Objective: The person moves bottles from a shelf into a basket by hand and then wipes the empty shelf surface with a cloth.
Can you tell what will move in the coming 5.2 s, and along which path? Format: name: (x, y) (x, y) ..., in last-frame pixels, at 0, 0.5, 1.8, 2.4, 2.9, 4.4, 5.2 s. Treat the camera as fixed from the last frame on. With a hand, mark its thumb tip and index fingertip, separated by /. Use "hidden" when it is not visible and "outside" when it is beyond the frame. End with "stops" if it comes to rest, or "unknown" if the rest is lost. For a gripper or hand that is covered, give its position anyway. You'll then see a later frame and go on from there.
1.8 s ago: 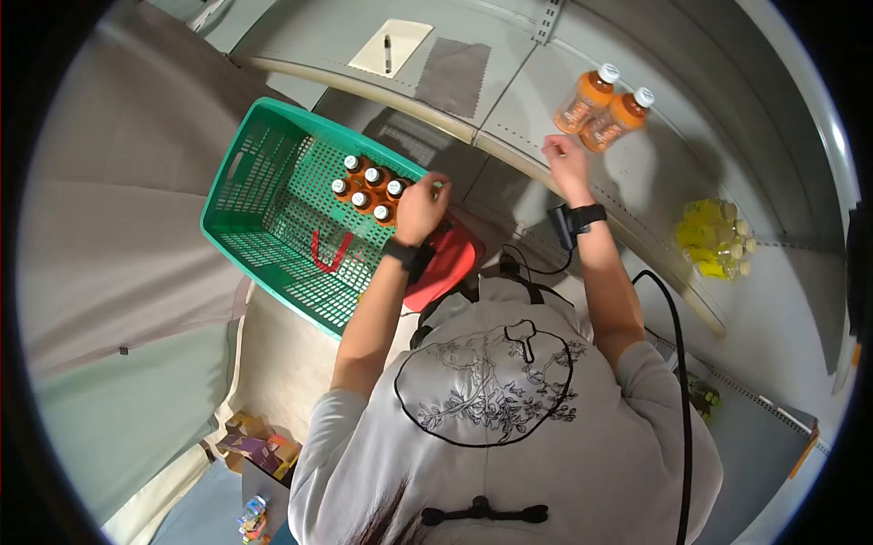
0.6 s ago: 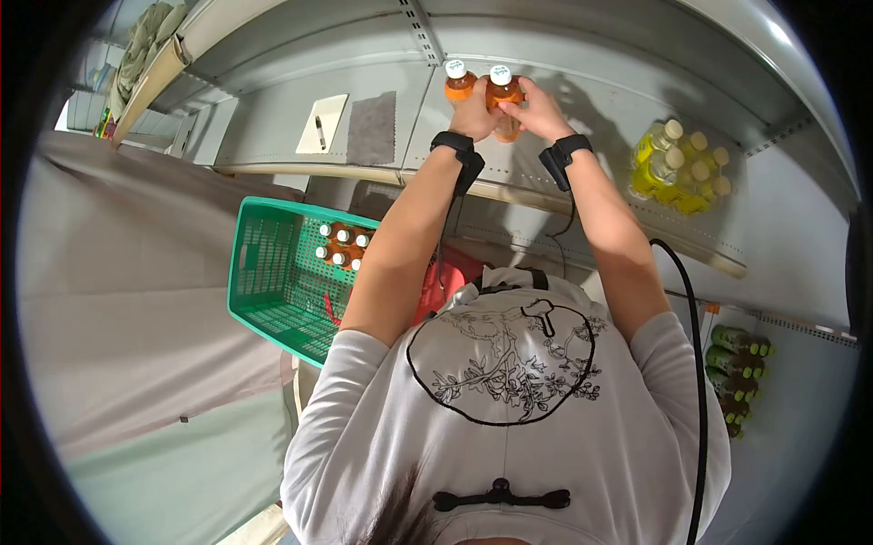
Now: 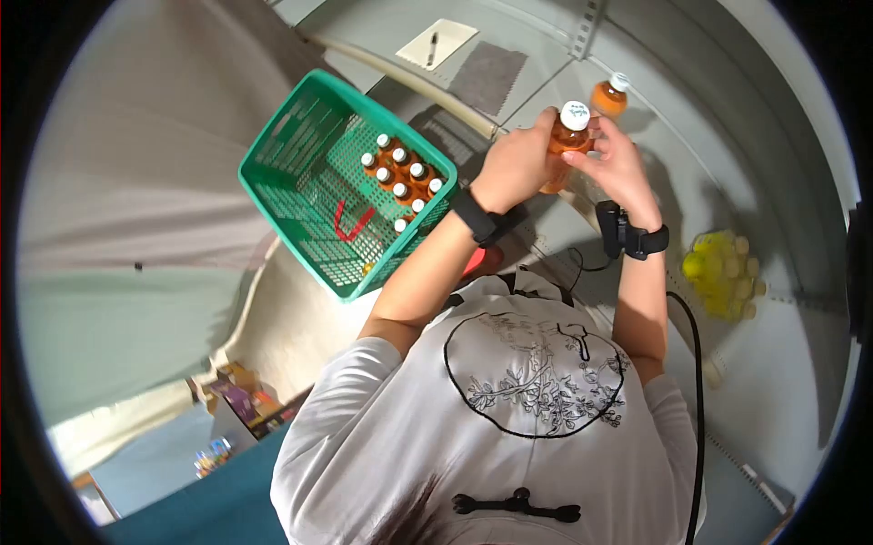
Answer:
orange tea bottle with white cap: (567, 143) (386, 172) (408, 220) (403, 218) (397, 188) (386, 211) (386, 211)
orange tea bottle with white cap: (608, 98) (608, 98) (608, 98) (608, 98) (608, 98) (606, 116) (399, 135)
left hand: (558, 159)/(551, 116) (376, 192)/(349, 165) (386, 215)/(377, 202) (387, 222)/(375, 199) (386, 181)/(383, 174) (600, 131)/(599, 97) (396, 164)/(372, 130)
right hand: (565, 155)/(576, 129) (376, 186)/(375, 156) (387, 217)/(391, 203) (380, 207)/(392, 195) (430, 160)/(437, 155) (597, 130)/(613, 109) (410, 157)/(397, 130)

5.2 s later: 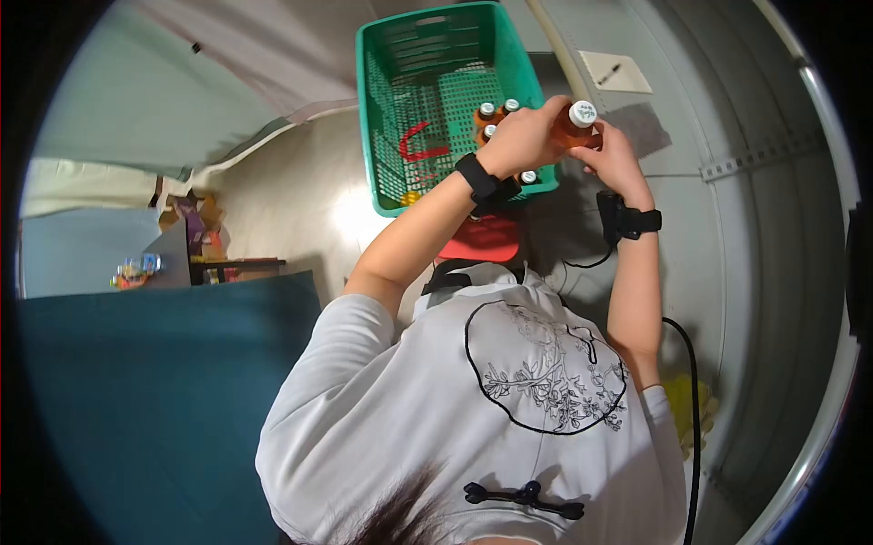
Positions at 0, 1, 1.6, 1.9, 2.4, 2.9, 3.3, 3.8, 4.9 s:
orange tea bottle with white cap: (576, 127) (471, 131) (466, 145) stops
left hand: (562, 148)/(567, 106) (461, 130)/(460, 111) (459, 146)/(463, 130) (465, 149)/(464, 132) (461, 147)/(456, 135) (466, 141)/(462, 141) (489, 182)/(484, 181) (471, 221)/(465, 221) (609, 365)/(665, 289)
right hand: (572, 152)/(576, 121) (471, 140)/(477, 126) (468, 152)/(479, 139) (469, 156)/(479, 141) (492, 139)/(499, 135) (513, 157)/(519, 153) (546, 208)/(550, 204) (538, 240)/(541, 236) (728, 332)/(755, 291)

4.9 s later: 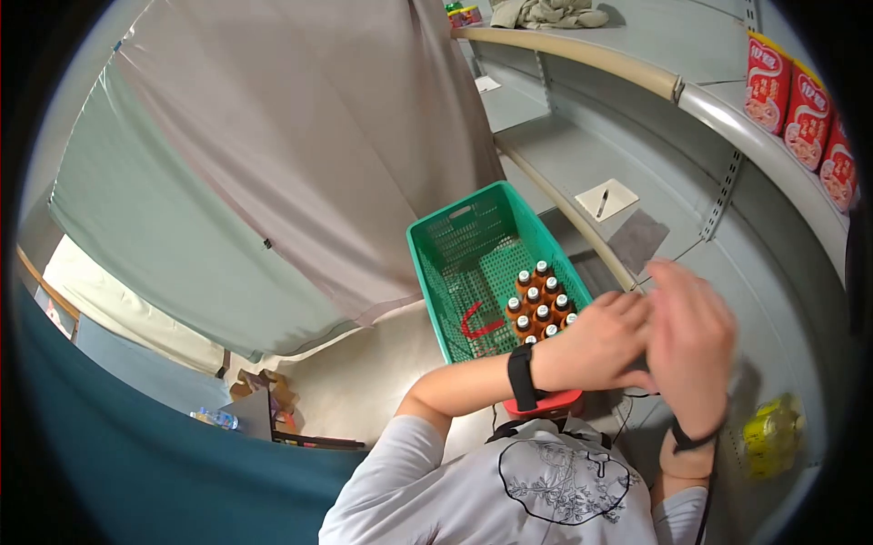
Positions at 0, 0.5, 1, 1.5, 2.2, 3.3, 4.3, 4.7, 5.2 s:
left hand: (643, 391)/(655, 321) (675, 452)/(727, 397) (638, 414)/(662, 376) (552, 368)/(547, 352) (515, 365)/(507, 360) (622, 353)/(622, 344) (604, 360)/(604, 352) (607, 361)/(608, 355) (624, 365)/(626, 361)
right hand: (661, 298)/(660, 268) (663, 496)/(699, 451) (636, 341)/(633, 329) (605, 370)/(610, 370) (600, 388)/(605, 393) (692, 389)/(688, 392) (706, 400)/(735, 401) (722, 455)/(741, 463) outside

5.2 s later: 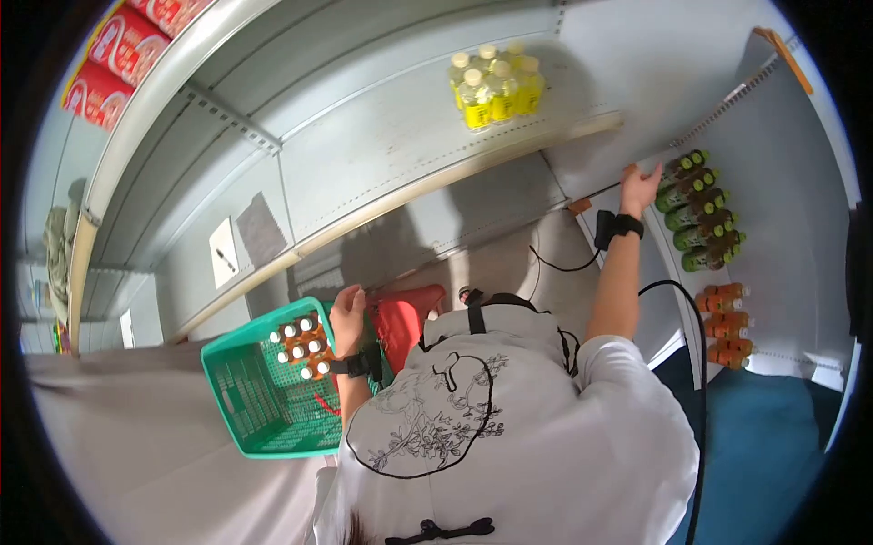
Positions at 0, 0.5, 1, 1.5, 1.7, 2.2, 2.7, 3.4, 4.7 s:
orange tea bottle with white cap: (325, 367) (325, 367) (325, 367) (325, 367) (325, 367) (325, 367) (325, 367) (325, 367) (344, 362)
orange tea bottle with white cap: (308, 372) (308, 372) (308, 372) (308, 372) (308, 372) (308, 372) (308, 372) (308, 372) (325, 367)
left hand: (360, 294)/(359, 288) (367, 279)/(365, 272) (352, 299)/(351, 293) (349, 328)/(347, 323) (347, 331)/(346, 327) (347, 335)/(345, 332) (366, 373)/(363, 372) (386, 458)/(387, 457) (226, 455)/(218, 459)
right hand: (637, 169)/(658, 162) (628, 202)/(652, 201) (573, 196)/(593, 187) (517, 178)/(519, 172) (503, 174)/(502, 173) (493, 174)/(492, 175) (438, 183)/(438, 184) (389, 255)/(390, 258) (345, 373)/(354, 364)

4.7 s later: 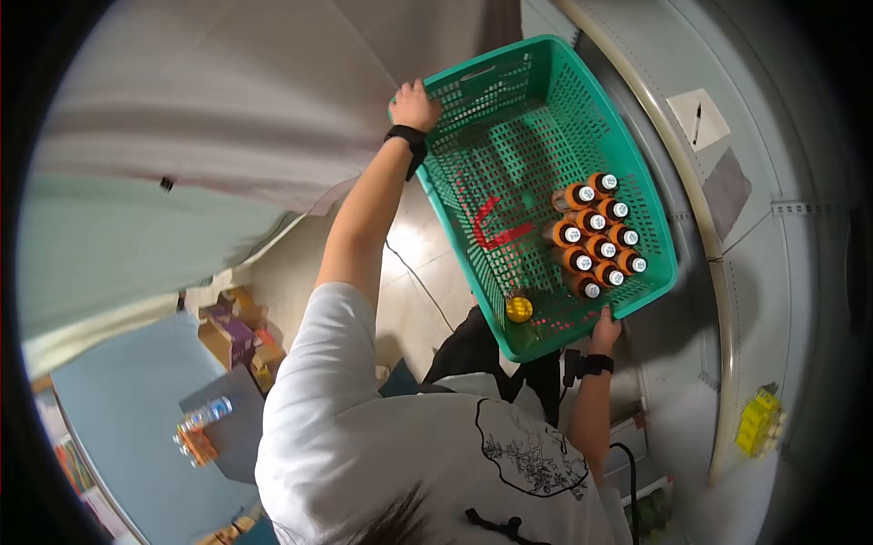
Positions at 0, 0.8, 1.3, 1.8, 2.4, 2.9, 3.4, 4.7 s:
orange tea bottle with white cap: (576, 260) (581, 259) (590, 256) (589, 253) (590, 252) (593, 251) (597, 249) (592, 260)
orange tea bottle with white cap: (565, 234) (566, 233) (574, 231) (572, 230) (574, 230) (576, 228) (581, 226) (575, 239)
left hand: (437, 102)/(420, 84) (456, 90)/(442, 83) (449, 97)/(431, 98) (449, 98)/(429, 98) (449, 98)/(427, 95) (448, 99)/(430, 101) (450, 96)/(430, 96) (439, 133)/(421, 130)
right hand: (605, 304)/(605, 305) (616, 301)/(610, 306) (631, 292)/(627, 301) (631, 291)/(628, 300) (632, 290)/(627, 299) (633, 291)/(630, 302) (638, 283)/(634, 297) (632, 284)/(630, 292)

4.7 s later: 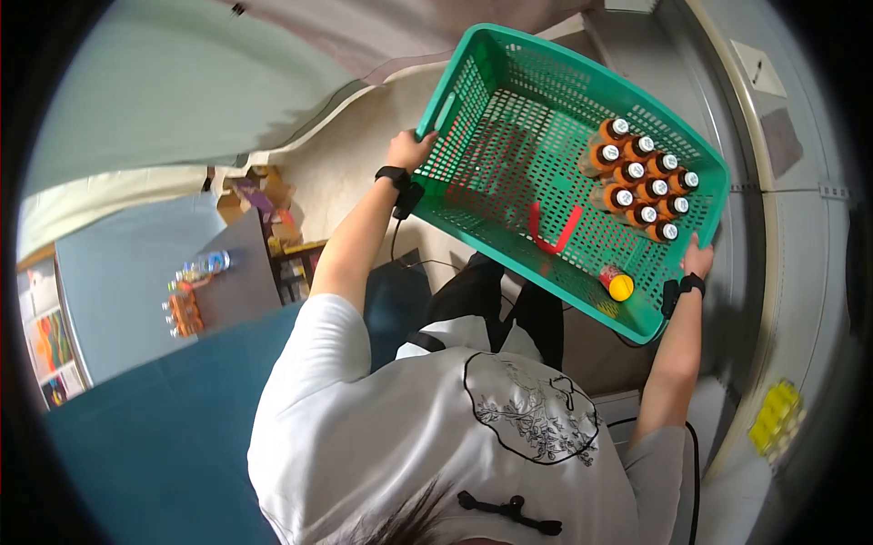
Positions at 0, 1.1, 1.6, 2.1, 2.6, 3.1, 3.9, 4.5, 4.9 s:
orange tea bottle with white cap: (640, 215) (643, 238) (649, 236) (652, 230) (645, 231) (644, 236) (663, 299) stops
orange tea bottle with white cap: (614, 198) (617, 232) (622, 235) (624, 230) (613, 228) (612, 231) (639, 310) stops
green plastic basket: (562, 184) (574, 261) (581, 277) (575, 273) (532, 265) (540, 271) (634, 430) stops
left hand: (438, 134)/(423, 139) (407, 192)/(398, 194) (410, 225)/(404, 232) (416, 235)/(410, 236) (416, 225)/(406, 224) (419, 218)/(409, 211) (662, 435)/(665, 423) (695, 497)/(698, 489) (690, 505)/(692, 497)
right hand: (693, 231)/(694, 242) (701, 255)/(704, 260) (709, 237)/(716, 240) (710, 227)/(717, 231) (708, 264)/(719, 270) (692, 311)/(696, 314) (694, 479)/(699, 471) (662, 527)/(666, 521) (656, 525)/(658, 520)

